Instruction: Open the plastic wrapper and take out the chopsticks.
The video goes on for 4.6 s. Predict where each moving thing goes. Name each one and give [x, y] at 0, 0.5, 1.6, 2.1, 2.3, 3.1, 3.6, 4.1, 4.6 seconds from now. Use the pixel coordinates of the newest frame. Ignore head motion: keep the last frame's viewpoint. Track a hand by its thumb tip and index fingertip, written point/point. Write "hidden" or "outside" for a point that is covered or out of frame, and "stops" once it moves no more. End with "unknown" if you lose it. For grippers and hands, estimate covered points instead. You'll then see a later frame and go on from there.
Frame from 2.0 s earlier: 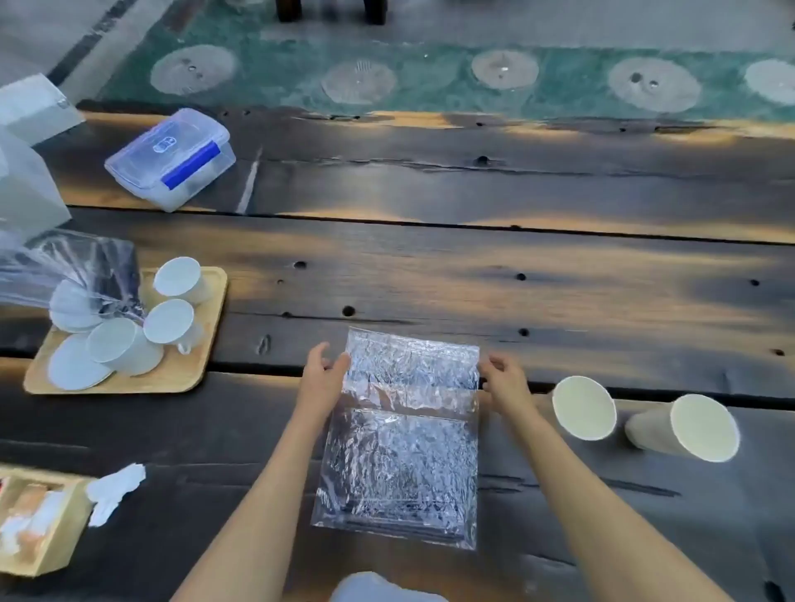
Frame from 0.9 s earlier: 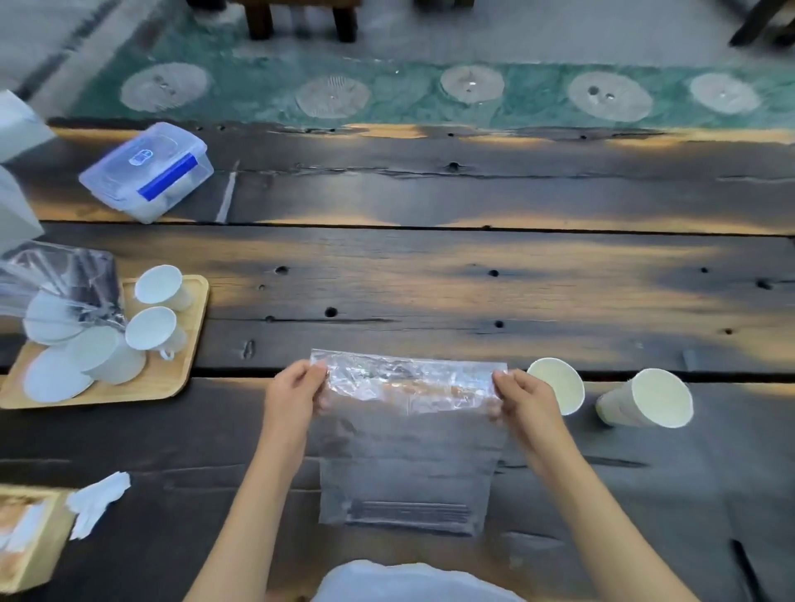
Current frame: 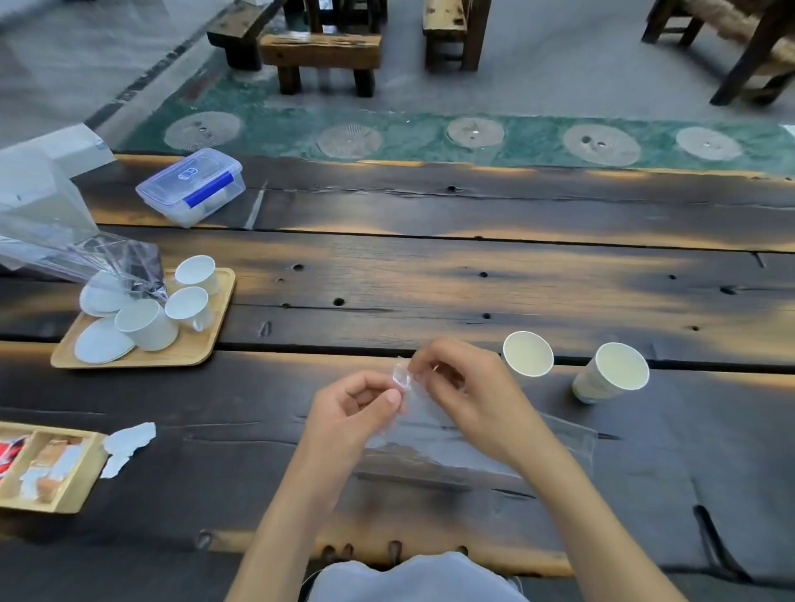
clear plastic wrapper: [450, 447] [451, 453] [436, 389] [441, 412] [442, 415] [444, 398] [446, 269] [464, 323] [425, 331]
bunch of bare black chopsticks: [435, 475] [447, 481] [455, 441] [498, 463] [498, 465] [482, 464] [401, 362] [344, 357] [310, 348]
bunch of chopsticks in clear sleeves: [435, 475] [447, 481] [455, 441] [498, 463] [498, 465] [482, 464] [401, 362] [344, 357] [310, 348]
left hand: [395, 392]/[404, 394] [408, 398]/[416, 405] [341, 321]/[353, 335] [384, 360]/[375, 359] [385, 351]/[382, 346] [395, 285]/[398, 273] [397, 368]/[409, 376] [353, 365]/[357, 360] [329, 362]/[330, 352]
right hand: [426, 375]/[412, 376] [428, 365]/[426, 381] [523, 375]/[521, 388] [524, 370]/[513, 371] [524, 366]/[514, 373] [525, 348]/[512, 354] [500, 312]/[512, 308] [642, 312]/[652, 304] [580, 327]/[563, 296]

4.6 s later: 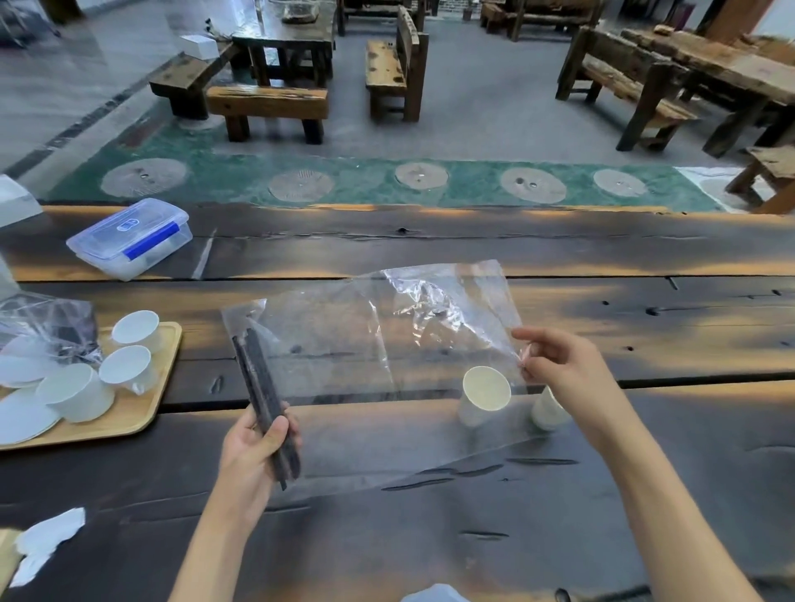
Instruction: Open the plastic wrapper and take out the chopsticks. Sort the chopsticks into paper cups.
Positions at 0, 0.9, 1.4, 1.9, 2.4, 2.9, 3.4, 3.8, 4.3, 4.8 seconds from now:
clear plastic wrapper: [385, 379] [391, 416] [411, 437] [487, 484] [458, 502] [462, 508] [391, 491] [381, 491] [356, 481] [286, 489]
bunch of bare black chopsticks: [266, 407] [282, 427] [287, 441] [332, 453] [362, 486] [396, 478] [413, 461] [408, 481] [424, 496] [442, 468]
bunch of chopsticks in clear sleeves: [266, 407] [281, 428] [287, 443] [331, 457] [360, 491] [393, 481] [407, 459] [396, 474] [416, 488] [439, 456]
left hand: [288, 420]/[288, 408] [302, 434]/[302, 428] [299, 427]/[309, 429] [344, 431]/[354, 428] [357, 455]/[359, 463] [339, 442]/[343, 445] [317, 445]/[318, 466] [296, 447]/[304, 460] [267, 469]/[268, 484] [246, 528]/[246, 528]
right hand: [528, 363]/[510, 334] [502, 394]/[506, 399] [518, 403]/[525, 411] [418, 468]/[395, 439] [358, 468]/[359, 467] [384, 435]/[379, 452] [381, 440]/[389, 450] [370, 461]/[380, 479] [389, 495]/[384, 480] [426, 445]/[428, 444]

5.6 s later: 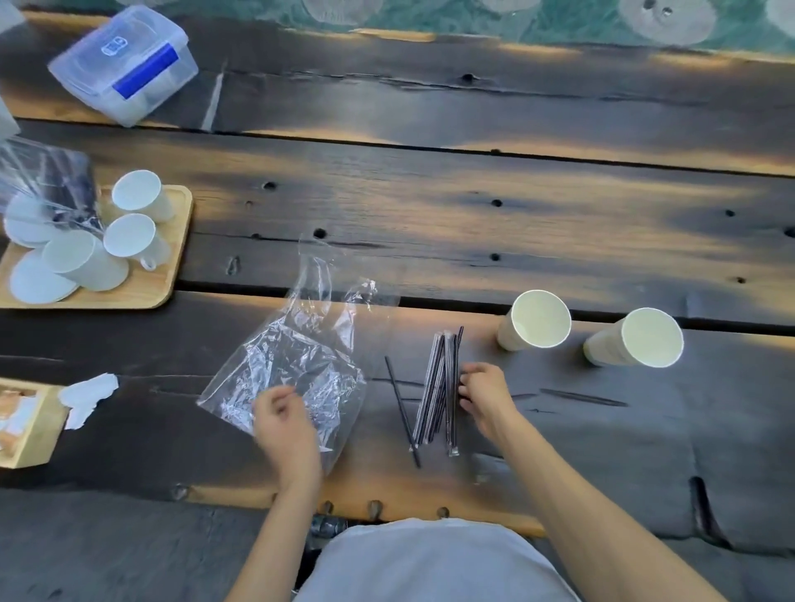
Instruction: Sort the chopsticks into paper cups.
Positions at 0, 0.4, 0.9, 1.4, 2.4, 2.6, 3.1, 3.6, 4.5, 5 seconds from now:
clear plastic wrapper: [302, 366] [279, 353] stops
bunch of bare black chopsticks: [445, 392] [441, 389] [441, 389] [423, 380] [430, 374] [428, 373] [425, 368] [420, 380] [417, 394] [444, 396]
left hand: [292, 402]/[296, 389] [388, 404]/[382, 401] [380, 401]/[379, 393] [428, 375]/[441, 377] [428, 382]/[426, 387] [434, 382]/[424, 382] [433, 372]/[430, 377] [424, 369]/[438, 373] [425, 376]/[436, 384] [459, 373]/[466, 401]
right hand: [474, 384]/[457, 374] [498, 406]/[488, 396] [488, 399]/[490, 395] [434, 398]/[432, 396] [465, 379]/[470, 384] [464, 382]/[466, 386] [459, 379]/[461, 382] [426, 377]/[432, 387] [426, 390]/[433, 396] [454, 366]/[445, 354]

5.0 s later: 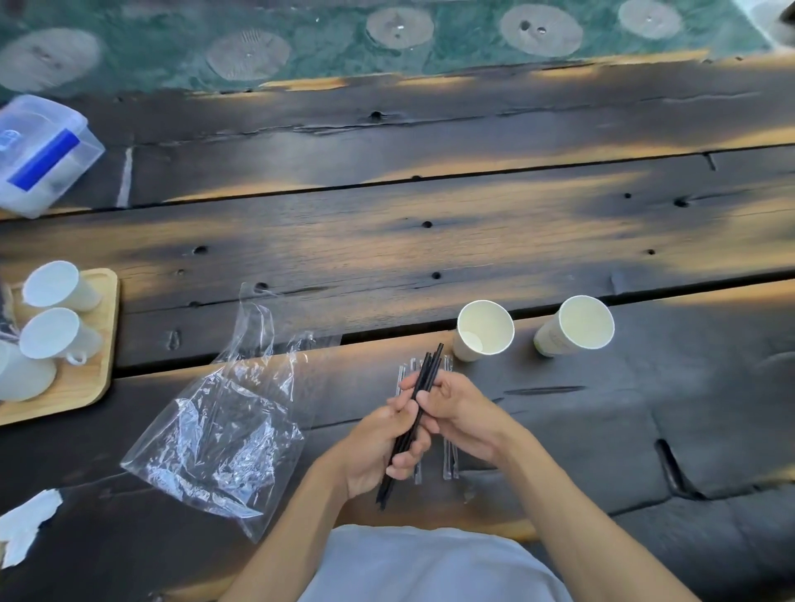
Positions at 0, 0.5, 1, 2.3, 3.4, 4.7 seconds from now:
bunch of bare black chopsticks: [411, 425] [458, 392] [523, 309] [502, 324] stops
bunch of chopsticks in clear sleeves: [435, 420] [435, 420] [435, 420] [408, 418] [464, 442] [605, 319]
left hand: [419, 399]/[432, 425] [448, 403]/[454, 433] [389, 396]/[403, 404] [400, 412]/[409, 402] [450, 441]/[462, 471] [465, 448]/[453, 386]
right hand: [412, 394]/[402, 384] [468, 362]/[472, 357] [533, 299]/[532, 288] [419, 413]/[410, 410] [467, 421]/[465, 407] [651, 297]/[648, 284]

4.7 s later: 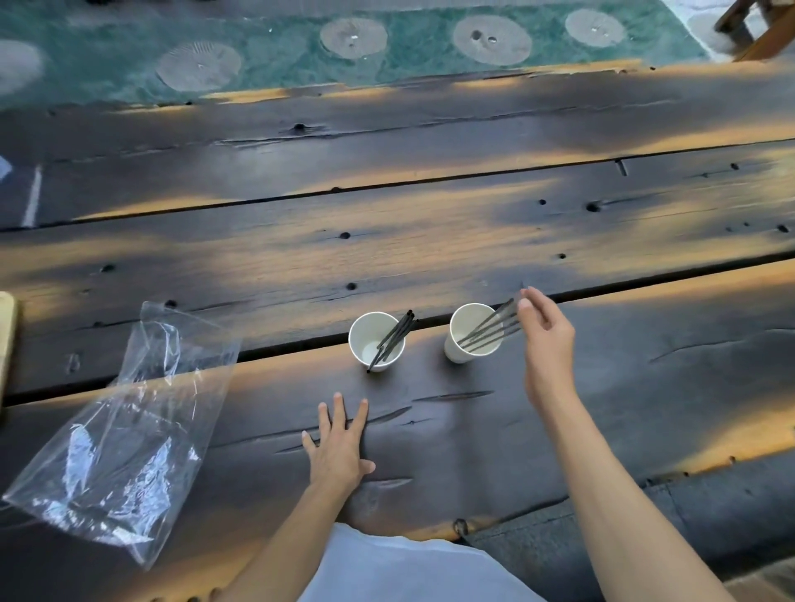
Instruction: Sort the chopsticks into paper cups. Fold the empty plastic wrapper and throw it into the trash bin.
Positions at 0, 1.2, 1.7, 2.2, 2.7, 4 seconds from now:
clear plastic wrapper: [128, 444] [167, 410] [233, 410] [260, 414] [264, 428] [249, 420]
left hand: [370, 459]/[360, 397] [169, 498]/[172, 497] [175, 487]/[172, 493] [194, 457]/[195, 469] [196, 437]/[190, 444] [191, 372]/[184, 378]
right hand: [521, 304]/[524, 291] [200, 480]/[208, 476] [303, 465]/[310, 467] [354, 458]/[337, 461] [321, 400]/[323, 412] [321, 360]/[324, 360]

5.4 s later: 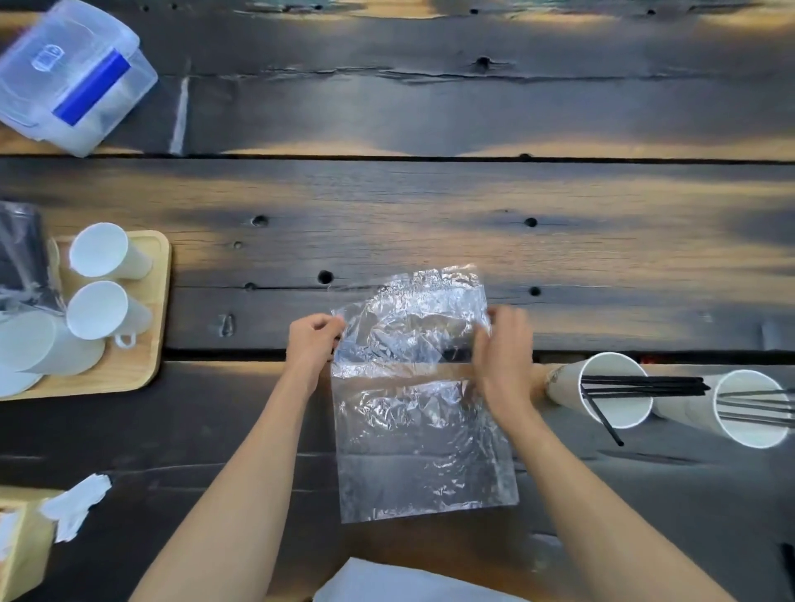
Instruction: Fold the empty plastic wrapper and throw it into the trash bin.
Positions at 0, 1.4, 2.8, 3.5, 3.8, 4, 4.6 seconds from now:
clear plastic wrapper: [420, 397] [403, 391] [401, 419] [402, 420] [406, 418] [411, 416] [413, 438]
left hand: [340, 320]/[346, 334] [310, 308]/[316, 304] [372, 459]/[384, 468] [385, 434]/[390, 387] [397, 428]/[394, 362] [400, 428]/[399, 366] [432, 445]/[425, 385]
right hand: [479, 325]/[479, 320] [484, 301]/[474, 293] [406, 474]/[391, 470] [503, 421]/[500, 414] [479, 412]/[490, 424] [483, 413]/[486, 419] [454, 435]/[451, 419]

